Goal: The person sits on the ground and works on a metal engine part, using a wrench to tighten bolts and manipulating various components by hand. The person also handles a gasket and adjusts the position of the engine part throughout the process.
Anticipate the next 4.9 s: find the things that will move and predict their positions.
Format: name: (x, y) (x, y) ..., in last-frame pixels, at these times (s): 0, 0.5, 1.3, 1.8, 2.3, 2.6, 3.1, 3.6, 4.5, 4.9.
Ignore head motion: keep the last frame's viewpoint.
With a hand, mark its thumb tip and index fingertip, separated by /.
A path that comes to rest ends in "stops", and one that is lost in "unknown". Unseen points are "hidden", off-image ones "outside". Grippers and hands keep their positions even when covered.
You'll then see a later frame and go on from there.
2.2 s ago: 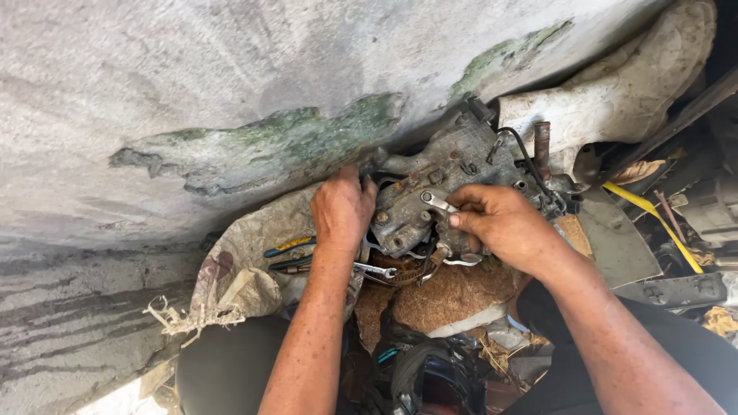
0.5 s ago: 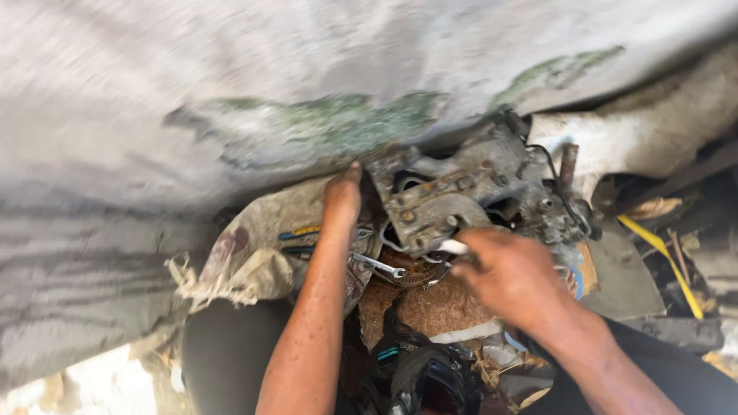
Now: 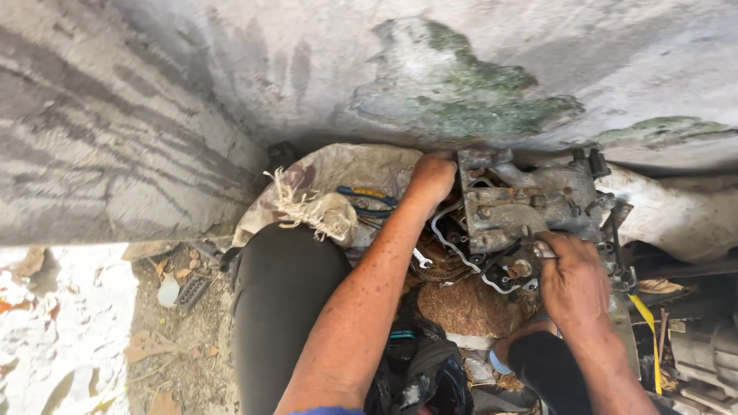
grey metal intake manifold: (533, 207) (557, 215) (635, 227) (648, 235) (648, 217) (667, 239) (665, 234) (667, 225) (645, 209) (626, 208)
silver offset ring wrench: (547, 251) (610, 262) outside outside outside outside outside outside outside outside
left hand: (452, 170)/(467, 162) (485, 171)/(502, 162) (561, 177)/(575, 159) (585, 187)/(603, 153) (584, 197)/(585, 141) (592, 215)/(618, 160) (564, 184)/(578, 166) (590, 196)/(613, 154) (600, 262)/(616, 247) (603, 297)/(621, 267)
right hand: (553, 262)/(539, 237) (612, 262)/(605, 243) (733, 262)/(724, 252) outside/(731, 255) (737, 239)/(732, 238) (737, 256)/outside (734, 251)/outside outside outside/(734, 242) (726, 249)/(716, 251)

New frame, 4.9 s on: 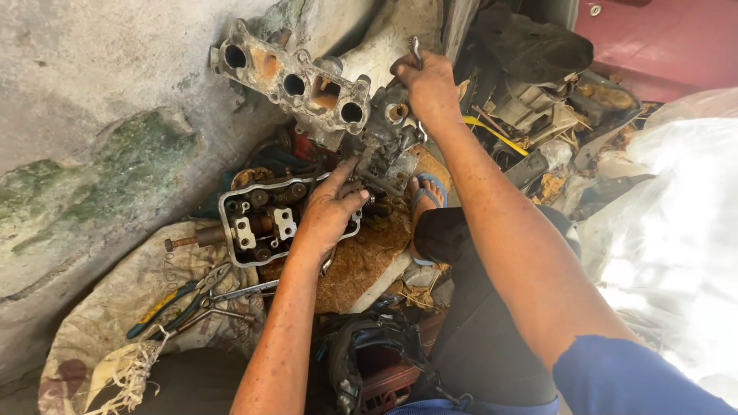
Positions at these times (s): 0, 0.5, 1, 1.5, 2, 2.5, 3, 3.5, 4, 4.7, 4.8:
grey metal intake manifold: (323, 110) (323, 105) (322, 104) (327, 110) (336, 93) (329, 92) (328, 106) (322, 101) (323, 104) (323, 161) (321, 164)
silver offset ring wrench: (417, 60) (418, 55) (416, 53) (415, 57) (423, 53) (423, 55) (422, 63) (423, 61) (423, 64) (411, 121) (408, 128)
left hand: (365, 195)/(359, 157) (361, 190)/(359, 160) (360, 191)/(361, 164) (385, 201)/(359, 164) (377, 188)/(364, 168) (353, 179)/(347, 157) (333, 168)/(321, 140) (323, 163)/(281, 116) (320, 162)/(292, 116) (202, 155)/(268, 160) (218, 167)/(273, 171)
right hand: (400, 68)/(397, 75) (402, 66)/(397, 71) (402, 66)/(399, 72) (397, 70)/(399, 67) (392, 71)/(389, 65) (395, 68)/(392, 67) (404, 72)/(399, 70) (403, 71)/(397, 72) (403, 72)/(397, 72) (400, 125)/(391, 125) (401, 136)/(392, 135)

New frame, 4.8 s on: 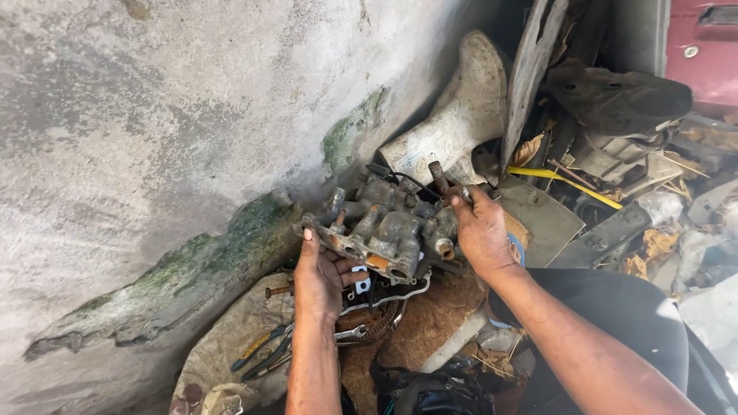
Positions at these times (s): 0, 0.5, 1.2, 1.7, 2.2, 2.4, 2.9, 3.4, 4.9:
grey metal intake manifold: (386, 228) (383, 241) (386, 245) (389, 243) (383, 245) (382, 244) (373, 226) (351, 223) (369, 219)
silver offset ring wrench: (466, 194) (432, 242) (473, 192) (457, 193) (471, 220) (469, 217) (447, 183) (420, 180) (433, 201)
left hand: (305, 233)/(346, 234) (317, 264)/(329, 273) (334, 271)/(332, 283) (341, 275)/(332, 283) (343, 275)/(329, 291) (342, 278)/(328, 289) (333, 292)/(313, 271) (313, 287)/(296, 279) (314, 286)/(290, 249)
right hand: (459, 201)/(451, 200) (426, 248)/(418, 239) (458, 199)/(459, 201) (445, 200)/(447, 200) (438, 216)/(439, 207) (438, 221)/(437, 215) (443, 206)/(441, 201) (414, 196)/(414, 188) (417, 216)/(420, 209)

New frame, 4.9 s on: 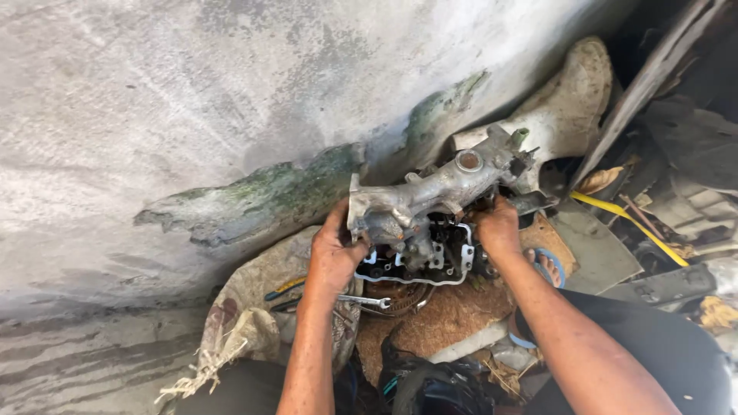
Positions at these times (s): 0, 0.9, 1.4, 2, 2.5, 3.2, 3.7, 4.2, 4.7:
grey metal intake manifold: (432, 196) (447, 202) (444, 201) (431, 197) (411, 188) (410, 185) (409, 185) (410, 187) (422, 190)
silver offset ring wrench: (496, 198) (550, 202) (557, 187) (538, 164) (504, 162) (485, 178) (467, 167) (471, 158) (481, 165)
left hand: (370, 241)/(358, 200) (391, 248)/(379, 200) (392, 253)/(376, 207) (385, 256)/(371, 224) (366, 255)/(354, 215) (372, 255)/(359, 222) (383, 239)/(352, 202) (389, 235)/(365, 209) (393, 239)/(370, 218)
right hand: (474, 209)/(479, 203) (549, 157)/(540, 157) (548, 150)/(548, 151) (519, 131)/(521, 135) (490, 145)/(478, 125) (483, 164)/(480, 102) (473, 160)/(480, 99) (472, 163)/(475, 99) (486, 178)/(504, 114)

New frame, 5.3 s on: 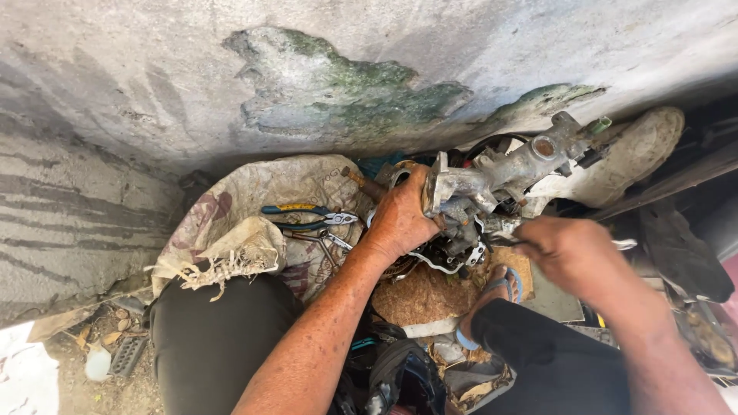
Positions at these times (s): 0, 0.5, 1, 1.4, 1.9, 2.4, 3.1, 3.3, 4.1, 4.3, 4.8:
grey metal intake manifold: (507, 175) (508, 177) (504, 171) (504, 172) (490, 181) (436, 165) (490, 173) (490, 176) (484, 173) (486, 173) (491, 172)
silver offset ring wrench: (559, 242) (605, 214) (606, 198) (604, 198) (494, 220) (509, 208) (530, 190) (533, 189) (518, 185) stops
left hand: (461, 218)/(433, 187) (458, 221)/(435, 191) (444, 217)/(436, 185) (446, 218)/(437, 185) (464, 216)/(444, 176) (383, 216)/(379, 194) (427, 214)/(422, 175) (432, 214)/(426, 169) (429, 214)/(430, 169) (434, 215)/(430, 170) (435, 216)/(432, 169)
right hand: (516, 251)/(521, 256) (539, 237)/(526, 235) (524, 214)/(522, 226) (519, 215)/(515, 224) (503, 217)/(523, 215) (501, 205)/(509, 216) (559, 122)/(591, 95) (565, 113)/(576, 106) (592, 131)/(591, 147) (610, 151)/(595, 148) (582, 110)/(612, 83)

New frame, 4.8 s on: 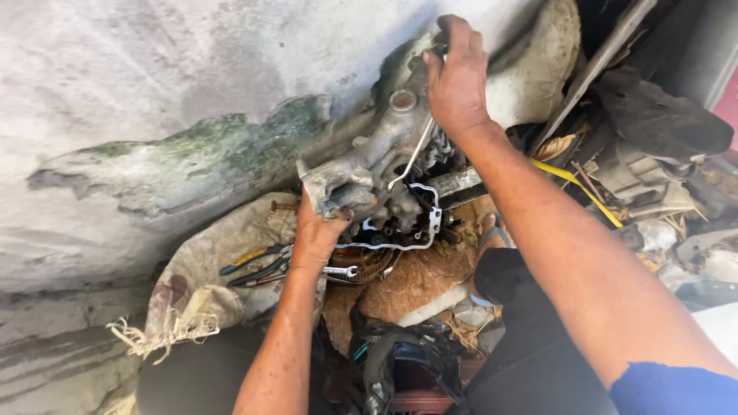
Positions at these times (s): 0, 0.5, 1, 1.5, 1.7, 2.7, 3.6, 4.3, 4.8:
grey metal intake manifold: (381, 150) (380, 147) (379, 145) (384, 147) (384, 147) (355, 161) (390, 141) stops
silver offset ring wrench: (420, 144) (420, 142) (422, 147) (360, 212) (337, 208) (367, 195) (416, 264) (415, 273) (417, 272)
left hand: (353, 211)/(331, 171) (347, 208)/(332, 172) (350, 206)/(330, 174) (349, 208)/(339, 172) (357, 216)/(341, 175) (322, 215)/(292, 155) (316, 181)/(316, 147) stops
right hand: (432, 56)/(439, 20) (419, 113)/(464, 85) (433, 120)/(435, 120) (352, 237)/(346, 216) (336, 222)/(344, 215) (361, 213)/(361, 206) (353, 264)/(336, 206) (361, 276)/(343, 214) (361, 278)/(341, 215)

